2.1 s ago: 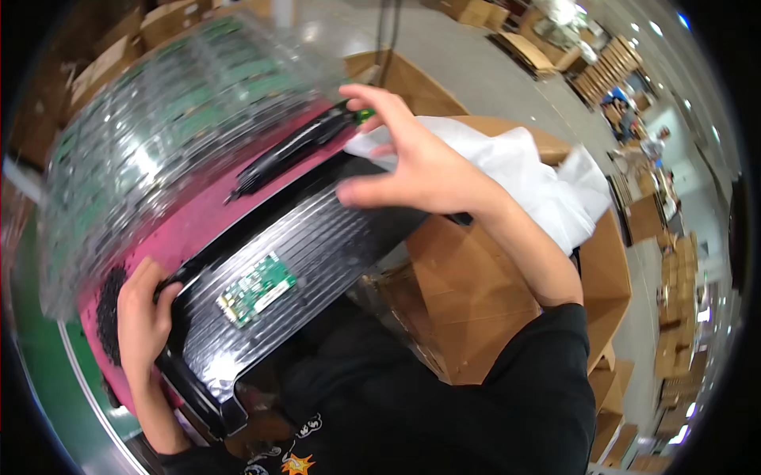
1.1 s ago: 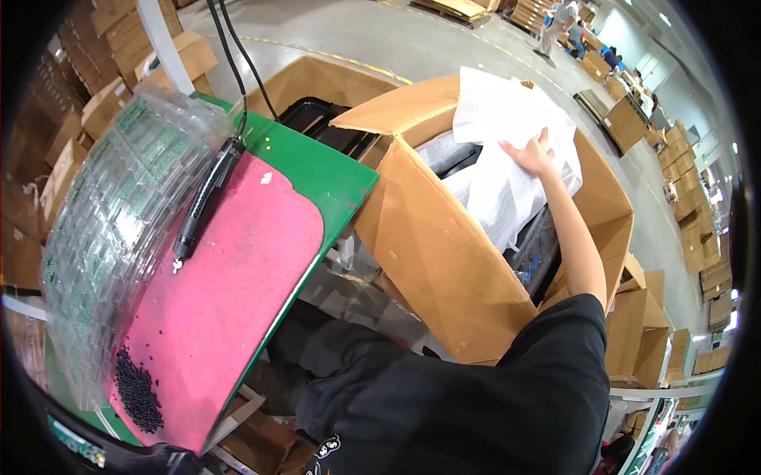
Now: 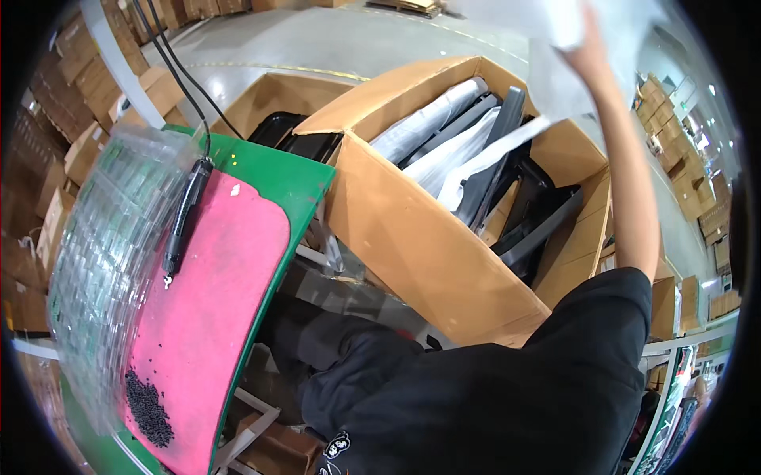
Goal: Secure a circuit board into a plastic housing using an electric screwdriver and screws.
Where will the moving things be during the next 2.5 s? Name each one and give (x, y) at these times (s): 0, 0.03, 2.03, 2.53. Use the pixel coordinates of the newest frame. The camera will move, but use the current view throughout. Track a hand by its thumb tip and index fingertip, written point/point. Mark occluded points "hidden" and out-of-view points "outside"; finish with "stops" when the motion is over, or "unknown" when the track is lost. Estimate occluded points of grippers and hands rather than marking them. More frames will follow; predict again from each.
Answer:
white foam wrapping sheets: (565, 42) (534, 36) (641, 164) (588, 405)
left hand: outside outside (147, 422)/(136, 409) (203, 366)/(199, 350)
right hand: (537, 22)/(543, 5) (513, 36)/(517, 13) (630, 209)/(635, 202) (650, 280)/(651, 270)

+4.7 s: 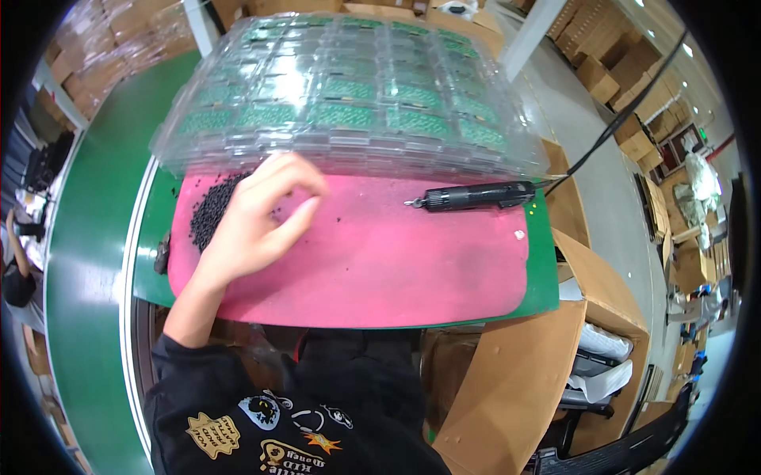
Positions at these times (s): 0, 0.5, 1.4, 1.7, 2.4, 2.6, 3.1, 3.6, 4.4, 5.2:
black electric screwdriver: (476, 196) (476, 196) (476, 196) (476, 196) (476, 196) (476, 196) (476, 196) (476, 196) (476, 196) (494, 181)
black plastic housing: (624, 445) (448, 299) (399, 270) (399, 277) (395, 268) stops
green circuit board: hidden hidden (471, 68) (470, 65) (391, 206) (394, 217) (401, 235) (391, 257) (387, 257) (376, 258)
left hand: (315, 209)/(320, 196) (297, 196)/(291, 188) (331, 243)/(325, 216) (334, 239)/(325, 232) (365, 215)/(380, 175) (371, 219)/(388, 201) (370, 244)/(386, 206) (354, 284)/(363, 241) (355, 281)/(365, 238) (286, 204)/(285, 196)
right hand: (640, 449)/(651, 443) (533, 265)/(522, 247) (486, 75)/(481, 58) (487, 79)/(472, 57) (432, 212)/(414, 189) (447, 237)/(444, 192) (443, 260)/(451, 217) (429, 281)/(428, 242) (430, 280)/(431, 239) (542, 170)/(562, 157)

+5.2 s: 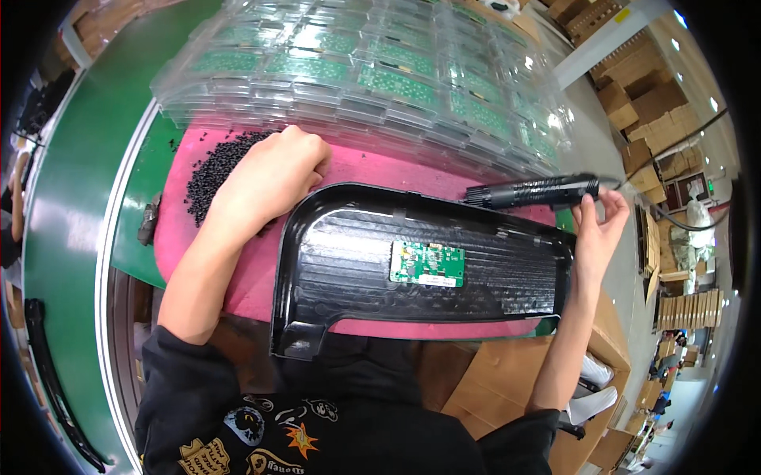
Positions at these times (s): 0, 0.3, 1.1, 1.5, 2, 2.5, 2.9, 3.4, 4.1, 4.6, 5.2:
black electric screwdriver: (533, 192) (533, 152) (579, 290) (578, 292) (574, 238) (571, 230) (570, 237) (543, 230) (549, 248) (536, 241) (516, 237)
left hand: (310, 177)/(311, 167) (339, 145)/(336, 137) (411, 255)/(418, 238) (411, 270)/(421, 240) (385, 284)/(399, 236) (387, 281)/(399, 239) (391, 280)/(400, 240) (408, 253)/(414, 242) (414, 252)/(412, 238) (399, 249)/(392, 236) (395, 235)/(386, 225)
right hand: (586, 195)/(606, 187) (544, 139)/(529, 120) (653, 375)/(643, 252) (623, 401)/(624, 266) (594, 244)/(561, 205) (551, 231)/(545, 195) (589, 244)/(559, 187) (627, 248)/(584, 190) (630, 287)/(605, 226) (596, 275)/(559, 204) (514, 250)/(506, 194)

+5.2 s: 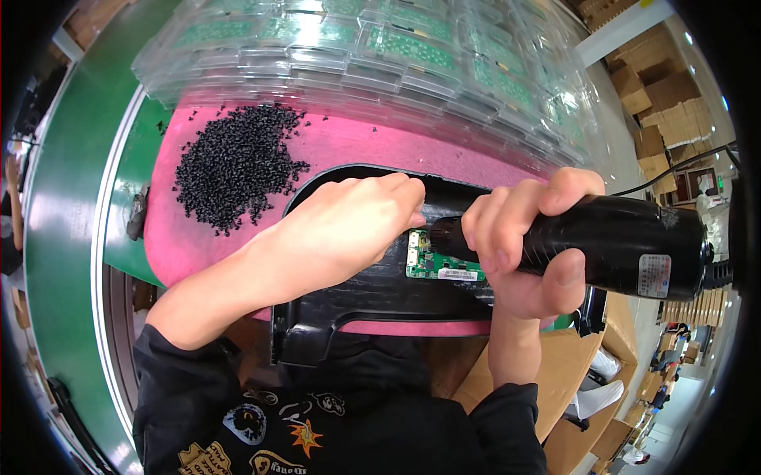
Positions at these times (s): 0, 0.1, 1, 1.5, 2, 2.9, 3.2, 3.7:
black electric screwdriver: (571, 243) (571, 242) (574, 239) (597, 283) (597, 302) (565, 279) (564, 260) (601, 299)
left hand: (411, 220)/(401, 209) (410, 221)/(397, 208) (408, 226)/(392, 212) (436, 266)/(428, 245) (431, 267)/(433, 244) (425, 219)/(431, 205) (423, 229)/(422, 211) (427, 257)/(430, 238)
right hand: (568, 259)/(553, 184) (579, 258)/(551, 184) (607, 260)/(567, 197) (671, 334)/(658, 254) (665, 369)/(658, 281) (531, 323)/(544, 238) (463, 297)/(504, 224) (650, 392)/(647, 282)

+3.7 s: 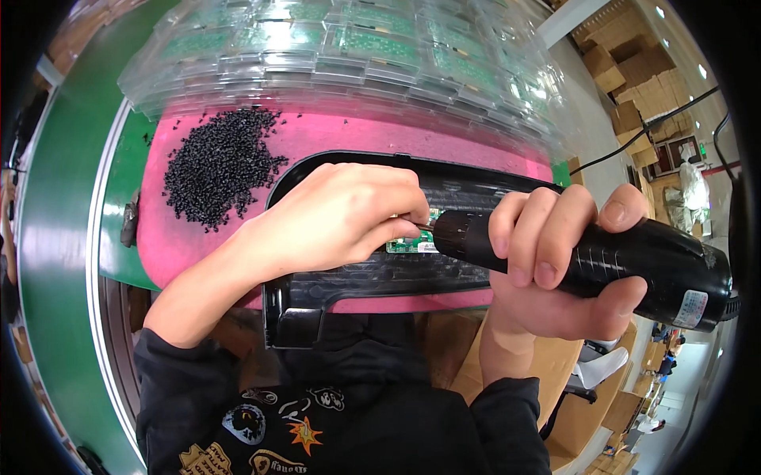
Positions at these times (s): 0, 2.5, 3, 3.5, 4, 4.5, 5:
black electric screwdriver: (583, 255) (555, 178) stops
black plastic housing: (422, 237) (52, 189) hidden hidden hidden hidden hidden
black plastic housing: hidden hidden (555, 392) (562, 387) (665, 249) (427, 253) (421, 244)
left hand: (407, 233)/(408, 215) (40, 236)/(44, 231) unknown
right hand: (645, 323)/(615, 212) (550, 397)/(569, 405) (608, 372)/(620, 378) (582, 375)/(573, 381) (636, 322)/(646, 316) (468, 149)/(481, 142) outside

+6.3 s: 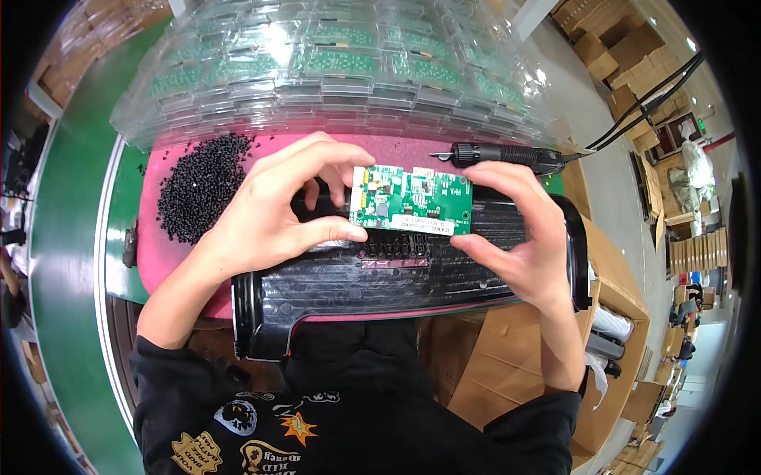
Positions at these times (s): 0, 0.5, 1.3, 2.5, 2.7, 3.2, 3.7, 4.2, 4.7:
black electric screwdriver: (505, 157) (505, 157) (505, 157) (514, 120) (528, 140) (517, 198) (524, 174) (531, 246) (524, 238)
green circuit board: (411, 201) (396, 240) (389, 240) (380, 247) stops
left hand: (361, 240)/(368, 163) (346, 273)/(359, 222) (348, 277)/(361, 223) (248, 174)/(252, 165) (266, 156)/(272, 138) (350, 214)/(354, 201) (353, 214)/(348, 204) (356, 252)/(363, 234) (366, 262)/(364, 224)
right hand: (458, 239)/(474, 178) (435, 274)/(439, 227) (436, 273)/(438, 228) (533, 102)/(513, 87) (606, 122)/(546, 88) (644, 189)/(558, 105) (597, 164)/(514, 114) (679, 278)/(601, 193) (656, 305)/(563, 180)

